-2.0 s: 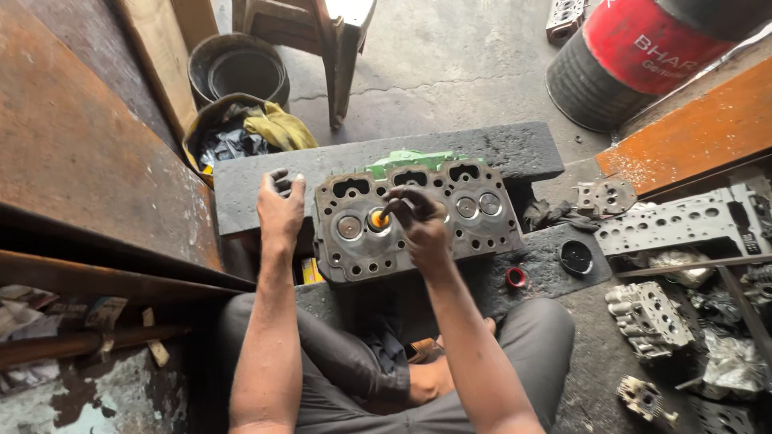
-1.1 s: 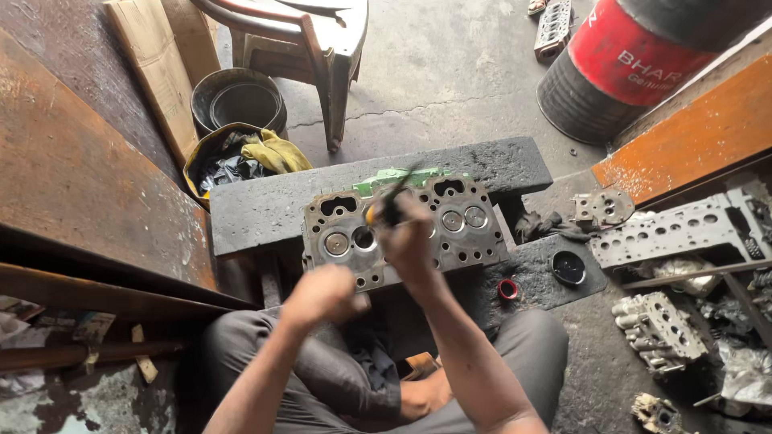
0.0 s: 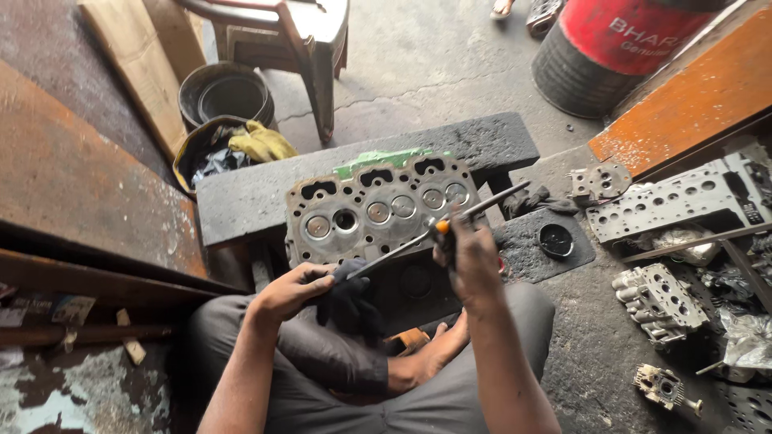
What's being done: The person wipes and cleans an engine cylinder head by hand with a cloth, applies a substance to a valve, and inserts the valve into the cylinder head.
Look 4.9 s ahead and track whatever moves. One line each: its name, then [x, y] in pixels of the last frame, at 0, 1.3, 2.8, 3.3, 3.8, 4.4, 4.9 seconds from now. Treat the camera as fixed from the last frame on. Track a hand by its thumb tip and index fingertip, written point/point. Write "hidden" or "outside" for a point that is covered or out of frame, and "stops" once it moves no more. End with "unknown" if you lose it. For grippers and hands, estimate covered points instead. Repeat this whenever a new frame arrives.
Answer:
valve lapping stick with orange suction cup: [480, 207] [298, 186] [312, 162] [359, 231] [447, 207] [421, 297] [469, 247]
steel engine valve: [396, 252] [317, 244] [303, 254] [329, 262] [359, 247] [341, 277] [388, 298]
dark wiping cloth: [350, 301] [351, 278] [337, 297] [343, 298] [333, 280] [308, 284] [340, 305]
left hand: [333, 280]/[344, 282] [336, 259]/[341, 266] [308, 248]/[316, 245] [335, 266]/[345, 261] [321, 257]/[326, 270] [272, 238]/[303, 261] [339, 265]/[332, 287]
right hand: [455, 208]/[446, 223] [419, 208]/[334, 131] [45, 242]/outside [329, 260]/[335, 242] [388, 222]/[389, 235] [370, 294]/[366, 285] [423, 258]/[419, 279]

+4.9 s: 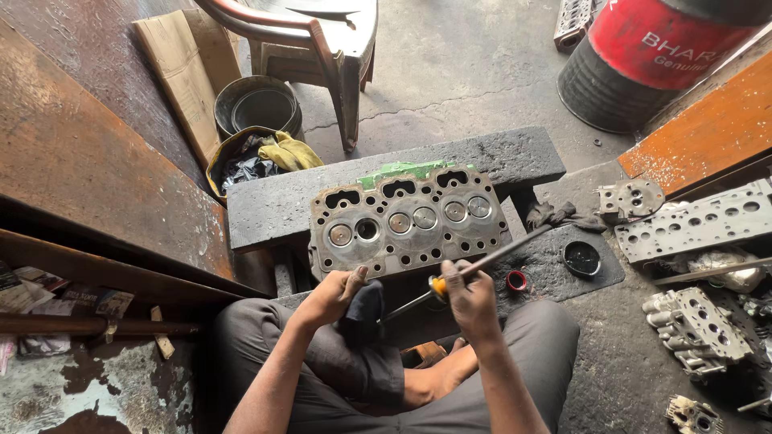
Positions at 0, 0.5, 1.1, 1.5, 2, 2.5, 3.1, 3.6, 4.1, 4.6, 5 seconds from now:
valve lapping stick with orange suction cup: [492, 257] [470, 264] [465, 263] [528, 271] [484, 281] [487, 283] [484, 279] stops
steel engine valve: [410, 304] [402, 299] [399, 299] [427, 288] [410, 289] [416, 282] [387, 285] [395, 300] [377, 283] [356, 264] [354, 268]
dark wiping cloth: [363, 309] [391, 325] [396, 323] [385, 319] [381, 317] [382, 322] [374, 321] stops
left hand: [363, 270]/[355, 291] [398, 314]/[397, 304] [398, 311]/[392, 305] [389, 292]/[386, 299] [362, 286]/[379, 296] [390, 315]/[392, 291] [387, 278]/[393, 279] [401, 301]/[397, 300] [380, 281]/[379, 282] [364, 268]/[363, 258] [365, 275]/[364, 264]
right hand: [446, 266]/[441, 286] [429, 267]/[432, 290] [424, 268]/[423, 286] [476, 263]/[466, 276] [466, 274]/[455, 286] [472, 275]/[456, 280] [454, 294]/[465, 305] [479, 288]/[491, 297] [437, 320]/[436, 302] [439, 323]/[436, 309] [423, 336]/[420, 277]

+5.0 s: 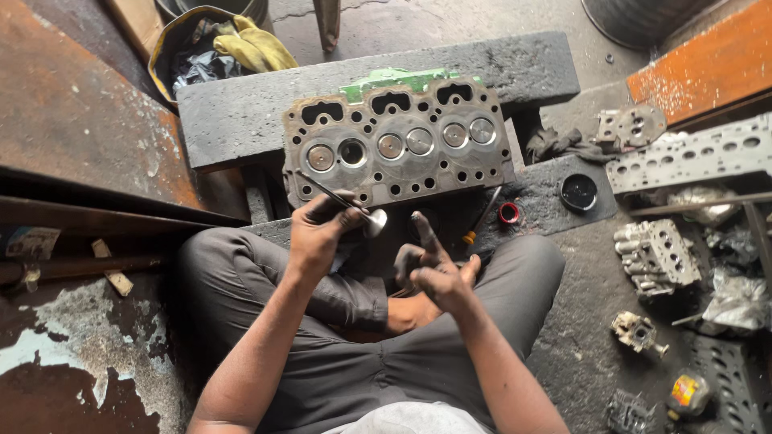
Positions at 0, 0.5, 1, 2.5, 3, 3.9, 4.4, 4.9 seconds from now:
steel engine valve: [344, 201] [356, 216] [361, 218] [367, 219] stops
left hand: [356, 211]/[355, 197] [370, 231]/[373, 220] [369, 233]/[376, 219] [373, 232]/[379, 217] [378, 232]/[379, 218] [383, 229]/[379, 218] [385, 229]/[380, 220] [386, 224]/[374, 220]
right hand: [416, 277]/[417, 215] [387, 275]/[410, 232] [409, 264]/[413, 224] [401, 263]/[400, 230] [399, 265]/[399, 233] [402, 263]/[403, 234] [406, 258]/[409, 224] [406, 258]/[400, 238]

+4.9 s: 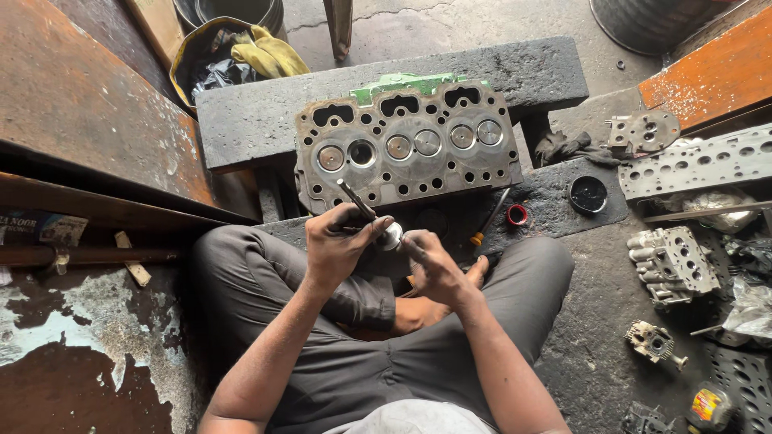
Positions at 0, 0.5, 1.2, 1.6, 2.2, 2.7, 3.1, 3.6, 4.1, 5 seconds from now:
steel engine valve: [368, 212] [371, 211] [361, 207] [291, 182] [279, 178] [301, 179] [313, 181] [314, 183] [318, 184] [362, 205]
left hand: [386, 220]/[375, 216] [389, 219]/[374, 217] [380, 210]/[365, 214] [311, 180]/[301, 192] [301, 178]/[292, 192] [321, 182]/[311, 191] [336, 186]/[322, 197] [337, 187]/[324, 196] [340, 191]/[329, 197] [377, 220]/[379, 205]
right hand: [408, 256]/[402, 235] [406, 254]/[405, 224] [405, 257]/[406, 227] [397, 252]/[405, 208] [372, 251]/[368, 202] [475, 232]/[475, 193] [521, 236]/[517, 211] [522, 241]/[514, 211] [524, 235]/[516, 205] [423, 278]/[406, 223]

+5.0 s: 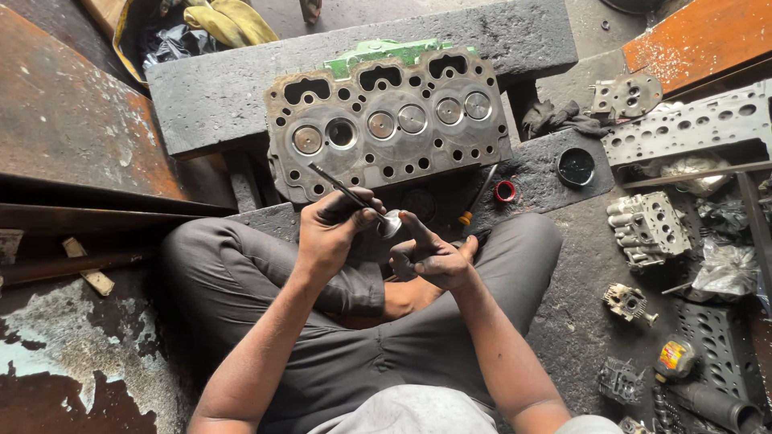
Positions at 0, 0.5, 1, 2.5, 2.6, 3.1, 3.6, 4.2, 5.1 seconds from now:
steel engine valve: [355, 197] [357, 202] [360, 200] [391, 239] [401, 244] [542, 184] [543, 183] [543, 183] [368, 123]
left hand: [372, 212]/[373, 195] [368, 219]/[377, 202] [372, 214]/[374, 203] [389, 246]/[393, 229] [397, 251]/[407, 237] [396, 229]/[393, 219] [382, 242]/[368, 225] [366, 252]/[346, 239] [357, 245]/[346, 243]
right hand: [421, 271]/[402, 213] [429, 264]/[399, 210] [426, 263]/[399, 213] [424, 238]/[430, 189] [423, 235]/[439, 182] [557, 191]/[638, 187] [548, 181]/[592, 159] [549, 177]/[589, 155] [364, 131]/[375, 100]

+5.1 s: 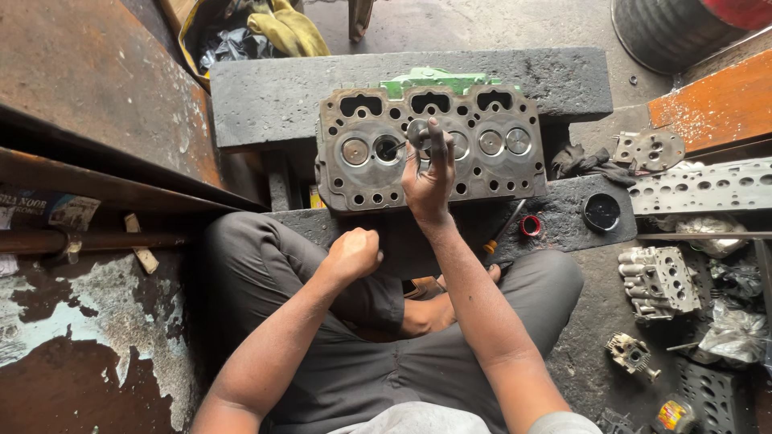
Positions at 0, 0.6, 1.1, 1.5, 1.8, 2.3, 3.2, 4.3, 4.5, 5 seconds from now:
valve lapping stick with orange suction cup: [505, 225] [505, 225] [505, 225] [505, 225] [505, 225] [505, 225] [471, 160] [444, 135] stops
steel engine valve: [410, 137] [393, 143] stops
dark wiping cloth: [384, 259] [376, 256] [400, 239] [415, 287] [428, 272] [429, 265] [379, 293] stops
left hand: [379, 253]/[368, 250] [361, 251]/[360, 235] [405, 235]/[406, 220] [429, 251]/[417, 246] [422, 233]/[422, 256] [426, 247]/[408, 258] [403, 263]/[378, 252] stops
right hand: [409, 145]/[429, 118] [414, 179]/[418, 124] [420, 251]/[414, 212] [409, 296]/[405, 279] [421, 290]/[425, 282] [448, 252]/[472, 235] [456, 166]/[462, 154] [430, 142]/[437, 129] stops

